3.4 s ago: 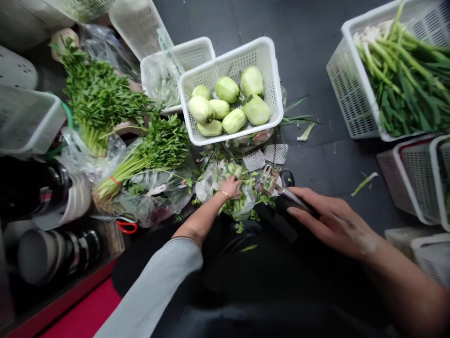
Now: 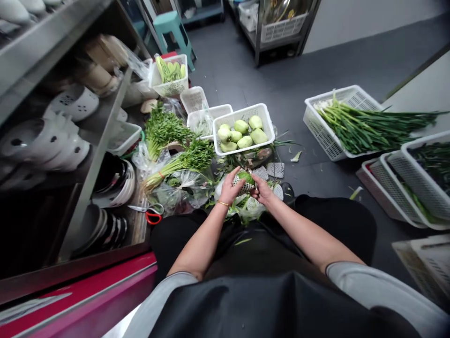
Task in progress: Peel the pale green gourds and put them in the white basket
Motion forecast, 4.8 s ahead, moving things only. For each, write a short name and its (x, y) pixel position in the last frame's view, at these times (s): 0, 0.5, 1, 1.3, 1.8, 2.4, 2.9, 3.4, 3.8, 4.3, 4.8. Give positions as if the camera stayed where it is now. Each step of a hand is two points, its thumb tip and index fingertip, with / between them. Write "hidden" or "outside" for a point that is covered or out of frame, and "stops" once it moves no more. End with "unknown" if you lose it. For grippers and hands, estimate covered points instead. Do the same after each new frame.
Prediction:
metal vegetable peeler: (253, 184) (254, 176) (279, 161) (264, 173) (291, 157) (242, 184) (222, 181) (233, 191) (236, 183) (245, 209) hidden
green gourd: (243, 180) (247, 194) (259, 185) (248, 186) (270, 171) (216, 187) (214, 186) (213, 185) (210, 183) (200, 180) (198, 182)
white foam net sleeve: (243, 184) (246, 202) (265, 199) (250, 197) (220, 187) (232, 206) stops
right hand: (251, 175)/(250, 181) (248, 187)/(254, 178) (274, 175)/(266, 169) (255, 190)/(257, 171) (279, 165)/(282, 164) (243, 187)/(237, 184) (230, 193)/(223, 179) (243, 211)/(237, 196) (242, 196)/(234, 184) (249, 214)/(241, 206) unknown

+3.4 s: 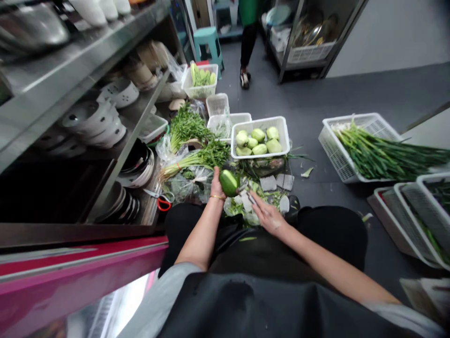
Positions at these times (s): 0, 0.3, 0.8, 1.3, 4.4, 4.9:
metal vegetable peeler: (246, 192) (251, 184) (255, 209) hidden (240, 177) (243, 185)
green gourd: (229, 183) (227, 180) (218, 177) (217, 177) (228, 190) (227, 190)
left hand: (215, 169)/(226, 177) (210, 166)/(224, 171) (204, 165)/(216, 169) (203, 165)/(212, 167) (220, 172)/(230, 176) unknown
right hand: (253, 211)/(249, 197) (255, 196)/(249, 185) (259, 214)/(251, 207) unknown

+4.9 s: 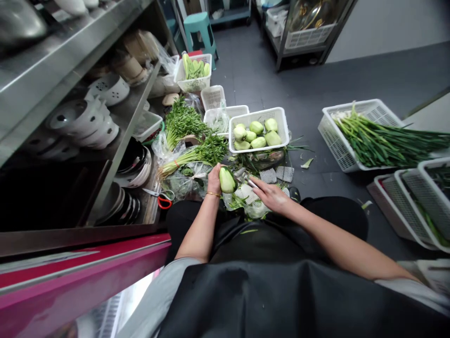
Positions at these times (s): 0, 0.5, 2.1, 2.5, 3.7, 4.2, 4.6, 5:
metal vegetable peeler: (245, 177) (244, 175) (230, 181) (244, 192) (255, 207) (246, 200) (237, 188) (233, 182)
green gourd: (229, 183) (228, 183) hidden (218, 176) (214, 176) (221, 186) (227, 191) (231, 194)
right hand: (258, 195)/(252, 184) (253, 188)/(246, 177) (247, 198)/(242, 184) (253, 204)/(247, 193) (264, 207)/(255, 198) (255, 205)/(245, 194) (250, 204)/(241, 192) (248, 197)/(238, 183)

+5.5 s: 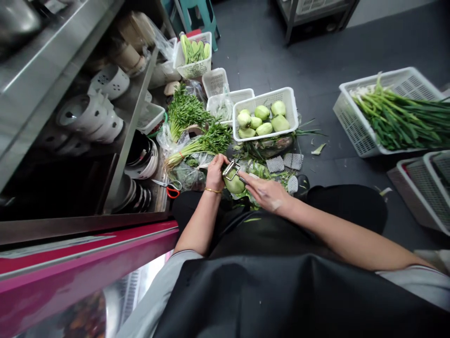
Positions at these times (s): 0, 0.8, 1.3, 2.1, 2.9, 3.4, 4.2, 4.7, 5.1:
metal vegetable peeler: (233, 171) (257, 184) (256, 183) (247, 196) (250, 169) (228, 162) (247, 163) (247, 184) (233, 164)
green gourd: (234, 182) (229, 175) (226, 175) (221, 177) (232, 174) (221, 164) (222, 168) (222, 168) (226, 169)
left hand: (222, 153)/(227, 163) (207, 150)/(214, 162) (207, 151)/(213, 164) (200, 147)/(209, 161) (207, 145)/(219, 157) (214, 156)/(215, 157) (213, 155)/(221, 152) (214, 158)/(215, 153) (217, 159)/(218, 153)
right hand: (253, 190)/(244, 176) (270, 195)/(260, 181) (265, 195)/(255, 180) (262, 205)/(251, 192) (251, 179)/(252, 165) (243, 183)/(237, 169) (255, 174)/(249, 162) (257, 192)/(250, 182) (249, 182)/(241, 169)

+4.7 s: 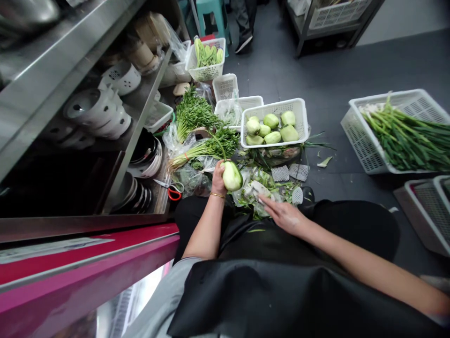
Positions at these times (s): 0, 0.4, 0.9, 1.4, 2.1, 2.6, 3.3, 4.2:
metal vegetable peeler: (256, 195) (244, 173) (242, 168) (243, 176) (257, 204) (259, 214) (254, 171) (257, 209)
left hand: (224, 166)/(225, 161) (228, 167)/(229, 161) (231, 167)/(236, 169) (223, 165)/(229, 166) (227, 170)/(229, 164) (223, 169)/(230, 163) (225, 166)/(233, 160) (229, 169)/(229, 162)
right hand: (267, 205)/(259, 193) (260, 194)/(252, 180) (253, 185)/(246, 173) (257, 197)/(250, 183) (266, 205)/(257, 194) (268, 211)/(260, 202) (264, 181)/(255, 169) (268, 216)/(260, 205)

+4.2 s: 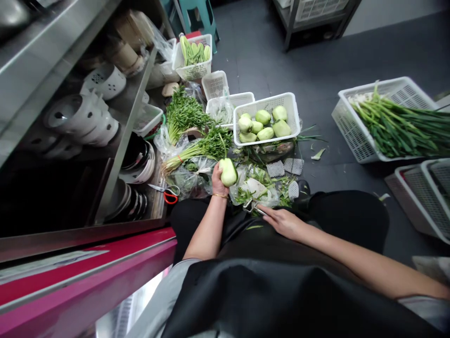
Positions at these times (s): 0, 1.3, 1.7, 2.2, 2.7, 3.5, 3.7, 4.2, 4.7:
metal vegetable peeler: (252, 207) (236, 175) (253, 169) (257, 188) (254, 184) (251, 197) (253, 175) (257, 162) (258, 194)
green gourd: (228, 172) (229, 173) (232, 177) (230, 169) (229, 169) (228, 174) (229, 170) (233, 174) (237, 173)
left hand: (222, 169)/(222, 162) (222, 167)/(227, 166) (223, 169)/(233, 167) (223, 168)/(226, 161) (221, 167)/(226, 161) (221, 167)/(229, 162) (220, 165)/(229, 162) (227, 168)/(237, 166) (231, 171)/(240, 165)
right hand: (264, 213)/(255, 202) (253, 193)/(247, 180) (263, 179)/(256, 168) (262, 195)/(254, 185) (260, 194)/(252, 183) (257, 198)/(249, 190) (262, 187)/(254, 179) (262, 170)/(258, 160) (268, 195)/(259, 185)

